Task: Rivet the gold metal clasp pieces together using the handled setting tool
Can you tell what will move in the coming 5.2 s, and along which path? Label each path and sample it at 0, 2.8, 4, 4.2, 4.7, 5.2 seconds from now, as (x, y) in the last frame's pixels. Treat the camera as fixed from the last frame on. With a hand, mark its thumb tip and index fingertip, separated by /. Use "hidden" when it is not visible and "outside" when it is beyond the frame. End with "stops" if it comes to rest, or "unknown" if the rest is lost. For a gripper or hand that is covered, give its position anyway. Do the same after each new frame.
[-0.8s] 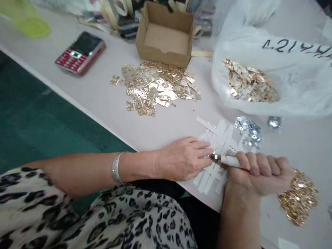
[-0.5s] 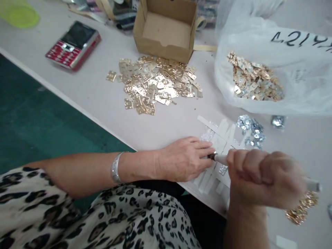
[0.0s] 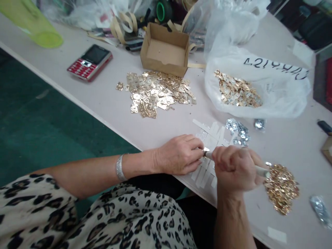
white-handled setting tool: (234, 163) (252, 191) (264, 197) stops
gold clasp plate: hidden (195, 135) (222, 156) (220, 158) stops
small gold clasp fitting: hidden hidden (247, 167) (224, 158) (220, 157) (219, 158)
left hand: (199, 161)/(196, 159) (196, 136)/(192, 134) (224, 160)/(222, 154) (218, 157)/(223, 155) (218, 160)/(223, 158) (219, 164)/(223, 160)
right hand: (265, 154)/(251, 177) (243, 172)/(249, 173) (247, 169)/(241, 165) (229, 164)/(227, 160) (222, 161)/(220, 159) (220, 163)/(219, 159)

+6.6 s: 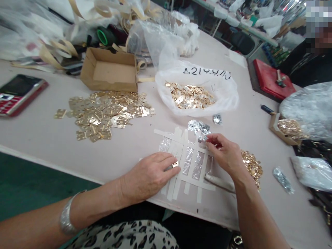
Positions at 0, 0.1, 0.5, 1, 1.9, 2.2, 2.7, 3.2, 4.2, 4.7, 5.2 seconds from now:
white-handled setting tool: (224, 185) (224, 185) (224, 185) (224, 185) (224, 185) (224, 185) (224, 185) (217, 178) (201, 164) (201, 166) (186, 166)
small silver backing washer: (204, 140) (202, 140) (198, 137) (201, 148) (176, 160) (176, 163) hidden hidden hidden hidden hidden
left hand: (174, 174)/(178, 171) (174, 175)/(178, 171) (171, 174)/(177, 169) (171, 175)/(176, 169) (170, 175)/(173, 170) (171, 175)/(173, 170) (170, 175)/(173, 170) (170, 175)/(176, 169) (170, 174)/(172, 171) (170, 174)/(172, 171) (169, 175)/(167, 175)
right hand: (209, 144)/(207, 139) (205, 143)/(202, 138) (202, 142)/(199, 137) (197, 151)/(205, 146) (180, 164)/(179, 161) (179, 164)/(177, 162) (190, 166)/(190, 161) unknown

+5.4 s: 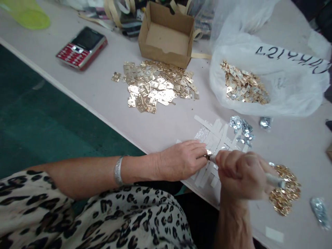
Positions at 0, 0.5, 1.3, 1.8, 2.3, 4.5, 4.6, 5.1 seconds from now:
white-handled setting tool: (243, 169) (292, 214) (246, 171) (249, 172) hidden hidden hidden (264, 200)
left hand: (205, 164)/(200, 164) (213, 158)/(211, 158) (201, 164)/(205, 161) (200, 164)/(203, 162) (200, 161)/(197, 159) (150, 108)/(150, 109) (151, 109)/(150, 110) (151, 107)/(155, 112)
right hand: (254, 159)/(253, 178) (303, 199)/(291, 221) (267, 168)/(261, 181) (258, 167)/(252, 184) unknown

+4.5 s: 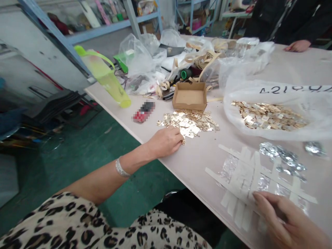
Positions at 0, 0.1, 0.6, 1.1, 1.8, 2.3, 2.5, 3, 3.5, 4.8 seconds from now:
gold clasp plate: (183, 142) (184, 142) (186, 143) (225, 168) (241, 185) (244, 187) (245, 188) (243, 182) (241, 181) (237, 181)
small gold clasp fitting: hidden hidden hidden (250, 195) (243, 187) (248, 187) (247, 188) hidden hidden hidden
small silver backing washer: hidden hidden hidden hidden hidden hidden hidden hidden (298, 176) (241, 178)
left hand: (181, 142)/(180, 142) (181, 142)/(181, 143) (182, 141)/(184, 144) (224, 168)/(229, 166) (236, 183)/(246, 185) (249, 192)/(250, 188) (246, 191)/(250, 189) (243, 182)/(244, 185) (236, 190)/(241, 189) (234, 190)/(238, 187)
right hand: (254, 201)/(257, 199) (249, 196)/(252, 198) (260, 197)/(254, 194) (253, 199)/(252, 195) (247, 191)/(246, 188) (252, 194)/(253, 190) (252, 192)/(254, 187) (250, 188)/(247, 189) (302, 183)/(301, 175) (242, 179)/(242, 172)

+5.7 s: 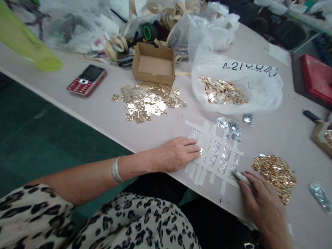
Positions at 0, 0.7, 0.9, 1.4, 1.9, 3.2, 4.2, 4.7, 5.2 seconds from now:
white-handled setting tool: (253, 186) (233, 161) (230, 159) (230, 159) (228, 154) (203, 140) (259, 179) (232, 158) (226, 148)
left hand: (193, 158)/(199, 156) (194, 157)/(197, 156) (194, 157)/(196, 156) (192, 157)/(197, 156) (192, 158)/(196, 157) (193, 158)/(192, 159) (208, 175)/(201, 168) (198, 165)/(204, 159) (199, 163)/(201, 160)
right hand: (242, 185)/(242, 176) (256, 152)/(252, 171) (254, 151)/(251, 170) (252, 155)/(251, 171) (258, 152)/(249, 171) (223, 136)/(225, 160) (274, 173)/(270, 193) (254, 153)/(253, 166) (243, 147)/(244, 165)

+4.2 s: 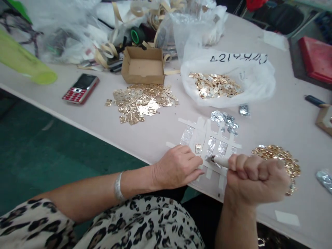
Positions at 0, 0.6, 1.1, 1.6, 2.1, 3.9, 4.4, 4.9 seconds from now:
white-handled setting tool: (246, 168) (224, 149) (207, 136) (235, 156) (257, 173) (249, 167) hidden hidden
left hand: (203, 169)/(196, 163) (192, 161)/(199, 154) (194, 158)/(196, 156) (191, 157)/(188, 156) (199, 151)/(200, 147) (149, 111)/(154, 111) (148, 109)/(154, 109) (145, 105)/(152, 108)
right hand: (266, 161)/(263, 182) (248, 144)/(249, 157) (232, 138)/(235, 156) unknown

